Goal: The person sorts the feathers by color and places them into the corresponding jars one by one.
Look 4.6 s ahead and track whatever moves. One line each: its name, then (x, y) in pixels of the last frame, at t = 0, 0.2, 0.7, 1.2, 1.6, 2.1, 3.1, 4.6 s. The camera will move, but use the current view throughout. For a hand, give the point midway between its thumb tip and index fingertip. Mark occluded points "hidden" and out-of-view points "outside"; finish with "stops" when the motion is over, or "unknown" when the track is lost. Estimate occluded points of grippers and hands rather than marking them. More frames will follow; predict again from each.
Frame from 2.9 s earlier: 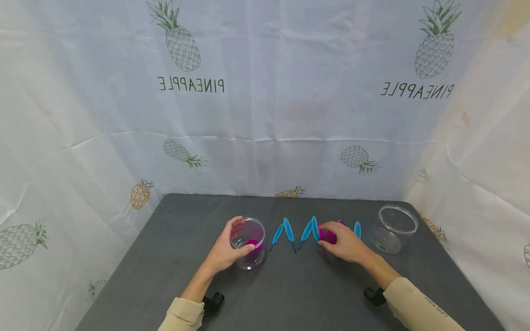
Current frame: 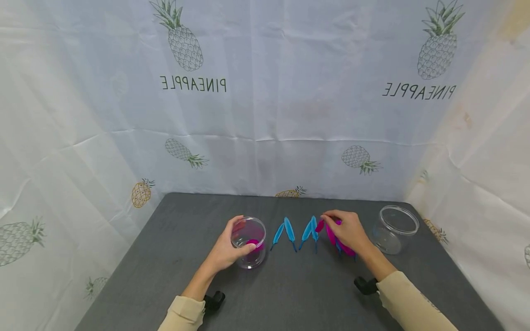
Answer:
small magenta feather: (320, 225) (319, 225) (311, 223) (301, 219) (291, 216) (277, 213) (260, 221) (253, 239)
right hand: (323, 220) (322, 217) (314, 211) (305, 207) (295, 204) (280, 201) (260, 212) (249, 230)

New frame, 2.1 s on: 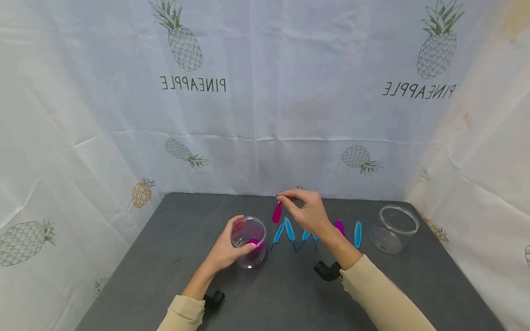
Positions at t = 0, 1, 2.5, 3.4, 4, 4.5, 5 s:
small magenta feather: (277, 212) (259, 220) (253, 238) hidden hidden hidden hidden
right hand: (279, 201) (259, 212) (249, 230) (265, 233) (282, 237) (298, 240) (314, 240)

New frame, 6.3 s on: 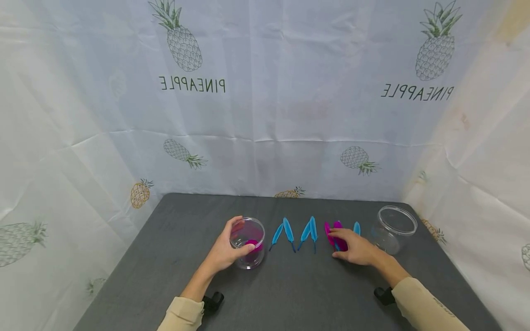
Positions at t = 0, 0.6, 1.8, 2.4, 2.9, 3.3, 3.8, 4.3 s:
small magenta feather: (330, 234) (328, 234) (322, 237) (315, 235) (302, 230) (291, 225) (279, 216) (264, 216)
right hand: (333, 246) (331, 250) (321, 234) (314, 226) (304, 220) (294, 214) (283, 208) (268, 209)

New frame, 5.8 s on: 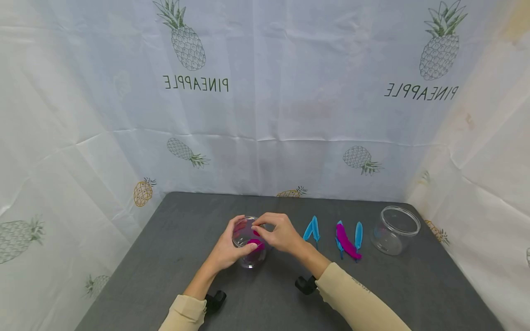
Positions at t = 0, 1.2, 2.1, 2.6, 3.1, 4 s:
right hand: (252, 231) (262, 233) (287, 235) (302, 233) (317, 230) (335, 234)

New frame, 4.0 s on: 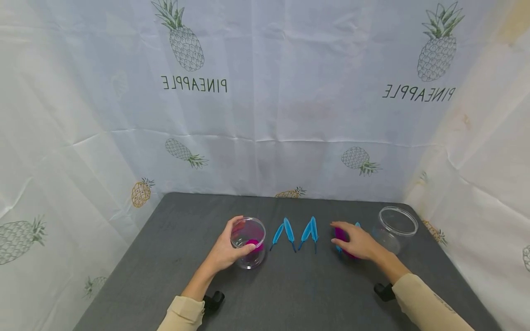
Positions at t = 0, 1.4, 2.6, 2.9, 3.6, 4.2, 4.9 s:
large magenta feather: (342, 238) (343, 243) (343, 236) (339, 232) (327, 222) (309, 214) (286, 206)
right hand: (333, 234) (341, 250) (340, 241) (339, 235) (328, 217) (313, 207) (289, 198)

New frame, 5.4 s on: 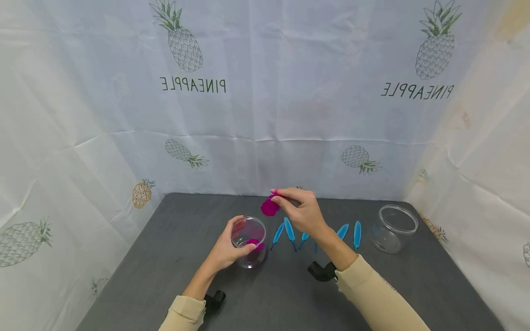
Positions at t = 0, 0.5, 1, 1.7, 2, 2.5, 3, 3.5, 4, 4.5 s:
large magenta feather: (270, 206) (259, 213) (254, 223) (252, 228) (251, 231) (254, 240) stops
right hand: (273, 200) (259, 207) (252, 218) (249, 226) (247, 232) (247, 231) (252, 229) (273, 229) (294, 231) (319, 223)

